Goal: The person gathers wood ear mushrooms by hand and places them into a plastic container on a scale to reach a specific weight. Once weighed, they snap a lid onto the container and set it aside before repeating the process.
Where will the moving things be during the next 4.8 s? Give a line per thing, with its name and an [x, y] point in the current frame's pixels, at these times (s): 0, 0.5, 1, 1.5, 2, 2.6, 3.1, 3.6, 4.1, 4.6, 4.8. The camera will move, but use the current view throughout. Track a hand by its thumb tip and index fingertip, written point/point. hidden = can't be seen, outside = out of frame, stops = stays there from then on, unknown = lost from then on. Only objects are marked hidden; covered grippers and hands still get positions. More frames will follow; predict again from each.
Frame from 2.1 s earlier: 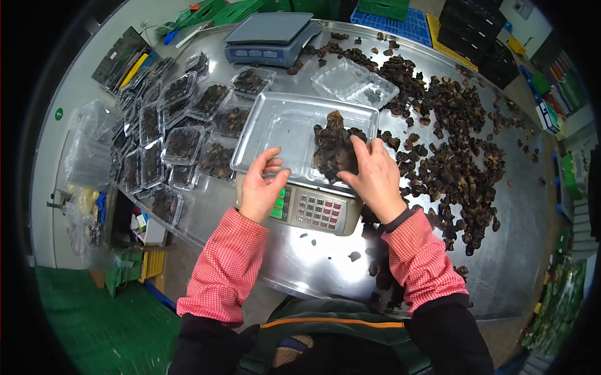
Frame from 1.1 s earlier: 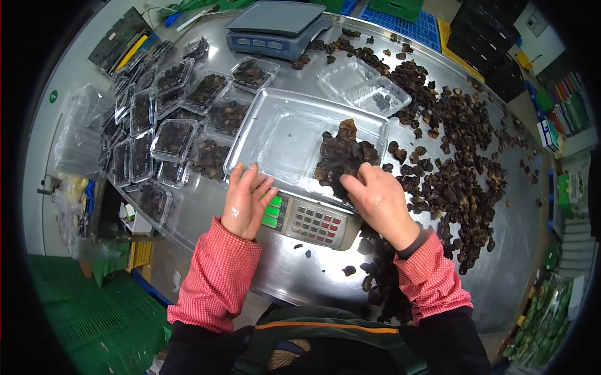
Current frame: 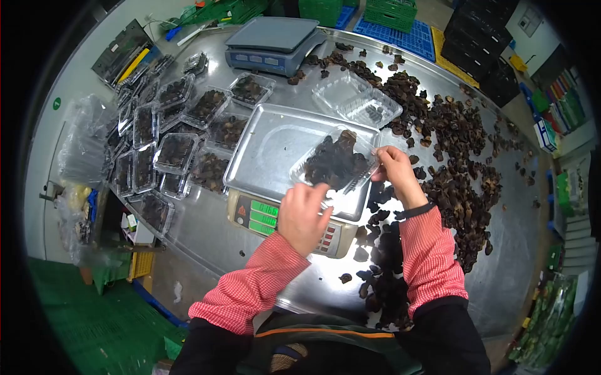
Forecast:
clear plastic clamshell container: [335, 164] [318, 169] [173, 118] [168, 143] stops
clear plastic clamshell container: hidden hidden [353, 96] [359, 96] [354, 98] [352, 99] [309, 140] [303, 163] stops
left hand: [326, 208]/[326, 184] [261, 184]/[243, 169] [148, 134]/[163, 133] [204, 176]/[206, 171] [229, 194]/[234, 188] [235, 198]/[240, 193] [287, 224]/[293, 216] [363, 272]/[368, 267] [403, 281]/[406, 275] stops
right hand: [378, 150]/[373, 156] [366, 162]/[361, 160] [343, 111]/[351, 108] [362, 116]/[363, 111] [367, 118]/[367, 117] [350, 92]/[365, 98] [322, 188]/[333, 183] [452, 240]/[474, 226] [441, 225]/[455, 212] [467, 259]/[483, 245] [475, 244]/[489, 236]

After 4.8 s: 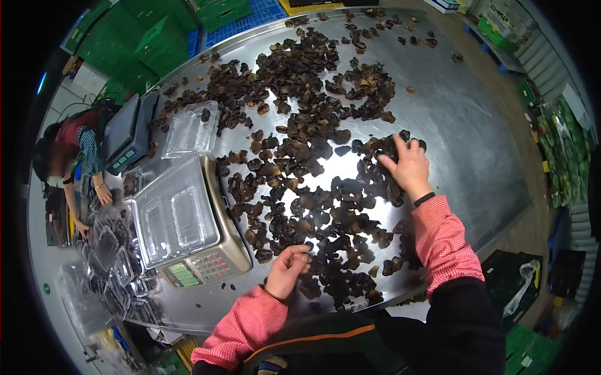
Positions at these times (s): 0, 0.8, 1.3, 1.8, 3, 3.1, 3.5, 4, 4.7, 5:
handful of wood ear mushrooms: hidden [341, 206] [326, 199] [182, 212] stops
left hand: [304, 257]/[308, 248] [322, 230]/[323, 184] [319, 223]/[305, 185] [177, 236]/[153, 211] [163, 276]/[150, 264] [163, 279]/[150, 267] [163, 283]/[154, 273] [154, 280]/[146, 271] [156, 259]/[148, 256] [132, 257]/[148, 251]
right hand: [385, 159]/[398, 137] [358, 234]/[359, 188] [320, 220]/[316, 190] [170, 235]/[155, 202] [177, 220]/[171, 208] [156, 225]/[154, 209] [161, 202]/[163, 196] [186, 241]/[184, 222] [183, 176]/[177, 168] [181, 179]/[183, 176]

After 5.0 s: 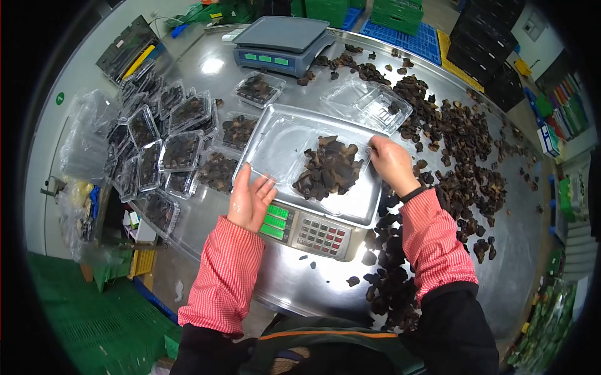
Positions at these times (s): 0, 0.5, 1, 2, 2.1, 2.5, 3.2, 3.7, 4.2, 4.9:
clear plastic clamshell container: [310, 161] [333, 164] [323, 161] [174, 111] [141, 132] stops
clear plastic clamshell container: hidden hidden hidden [362, 97] [364, 101] [339, 99] [313, 165] stops
handful of wood ear mushrooms: [329, 169] [331, 163] [323, 158] [173, 112] [168, 104] hidden hidden hidden hidden hidden
handful of wood ear mushrooms: hidden hidden hidden hidden hidden hidden hidden [441, 223] [440, 226] [358, 170]
left hand: [244, 163]/[253, 169] [331, 207]/[332, 192] [304, 198]/[279, 178] [150, 132]/[166, 132] [161, 133]/[171, 139] [257, 194]/[266, 181] [392, 264]/[399, 246] [419, 220]/[431, 182] [434, 240]/[449, 213] [352, 195]/[358, 150]
right hand: [374, 149]/[375, 147] [377, 127]/[379, 127] [370, 160]/[367, 159] [351, 108]/[363, 104] [367, 123]/[376, 120] [349, 133]/[354, 132] [472, 268]/[495, 254] [454, 260]/[474, 235] [446, 236]/[452, 217] [368, 187]/[379, 148]

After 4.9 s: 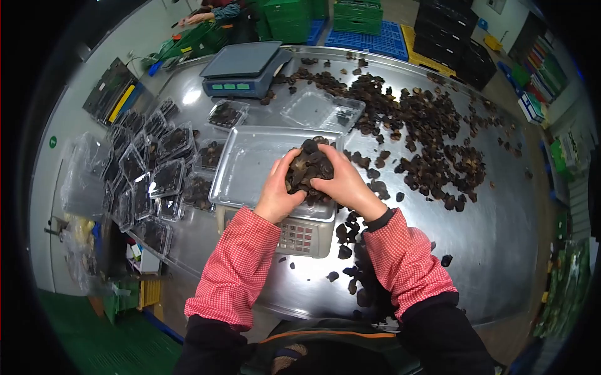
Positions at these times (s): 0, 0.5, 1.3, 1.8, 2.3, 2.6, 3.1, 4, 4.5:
clear plastic clamshell container: [277, 171] [277, 171] [277, 171] [277, 171] [277, 171] [277, 171] [277, 171] [275, 174] [295, 172]
handful of wood ear mushrooms: [309, 170] [296, 176] [292, 177] [292, 177] [292, 177] [292, 177] [292, 177] [292, 177] [290, 172]
left hand: [302, 192]/[299, 151] [281, 186]/[275, 164] [239, 184]/[238, 172] [329, 251]/[332, 239] [267, 189]/[255, 185] [329, 256]/[326, 245] [332, 268]/[335, 259] [214, 184]/[224, 184] [294, 213]/[290, 198]
right hand: [315, 181]/[320, 145] [300, 174]/[303, 152] [331, 187]/[327, 178] [334, 252]/[332, 236] [342, 252]/[338, 245] [342, 252]/[335, 245] [434, 359]/[438, 360] [301, 159]/[306, 158] [324, 143]/[326, 149]

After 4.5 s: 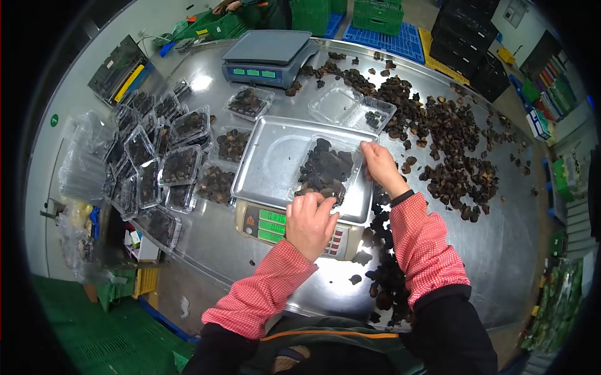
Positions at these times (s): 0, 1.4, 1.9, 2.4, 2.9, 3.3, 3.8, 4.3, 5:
clear plastic clamshell container: [325, 171] [326, 168] [327, 168] [303, 159] [307, 161] [305, 155] [317, 174] [320, 173] [185, 120]
handful of wood ear mushrooms: [325, 171] [327, 167] [329, 171] [309, 175] [313, 172] [308, 173] [317, 171] [319, 171] [184, 120]
large wood ear mushroom piece: hidden hidden [335, 172] [327, 154] [311, 162] [321, 161] hidden hidden hidden
left hand: [333, 217]/[333, 200] [316, 196]/[316, 159] [311, 170]/[311, 153] [267, 134]/[267, 129] [259, 144]/[251, 142] [248, 131]/[255, 138] [291, 202]/[288, 186] [293, 206]/[278, 183] [175, 138]/[189, 138]
right hand: [363, 145]/[362, 150] [359, 185]/[362, 178] [343, 184]/[362, 162] [329, 162]/[342, 151] [353, 159]/[350, 151] [322, 177]/[328, 162] [362, 161]/[361, 162] [364, 177]/[358, 169] [345, 123]/[354, 118]

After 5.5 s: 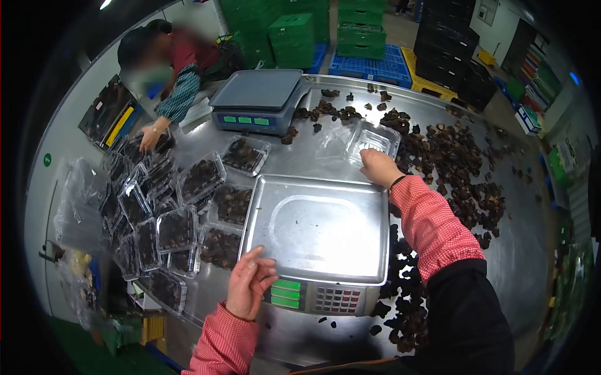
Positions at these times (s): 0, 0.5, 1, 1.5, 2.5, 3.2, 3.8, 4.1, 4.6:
clear plastic clamshell container: [362, 145] [356, 148] [322, 236] stops
left hand: [252, 260]/[260, 249] [298, 292]/[305, 276] [388, 318]/[394, 310] [409, 282]/[401, 262] [411, 227]/[397, 210] [449, 281]/[453, 255] [436, 291]/[437, 263] [430, 289]/[428, 268] [442, 261]/[447, 250]
right hand: [363, 169]/[365, 161] [367, 155]/[376, 156] [398, 277]/[414, 254] [489, 222]/[500, 212] [499, 184]/[499, 185] [461, 274]/[459, 260] [454, 273]/[458, 255] [460, 278]/[463, 263] [458, 267]/[459, 258]

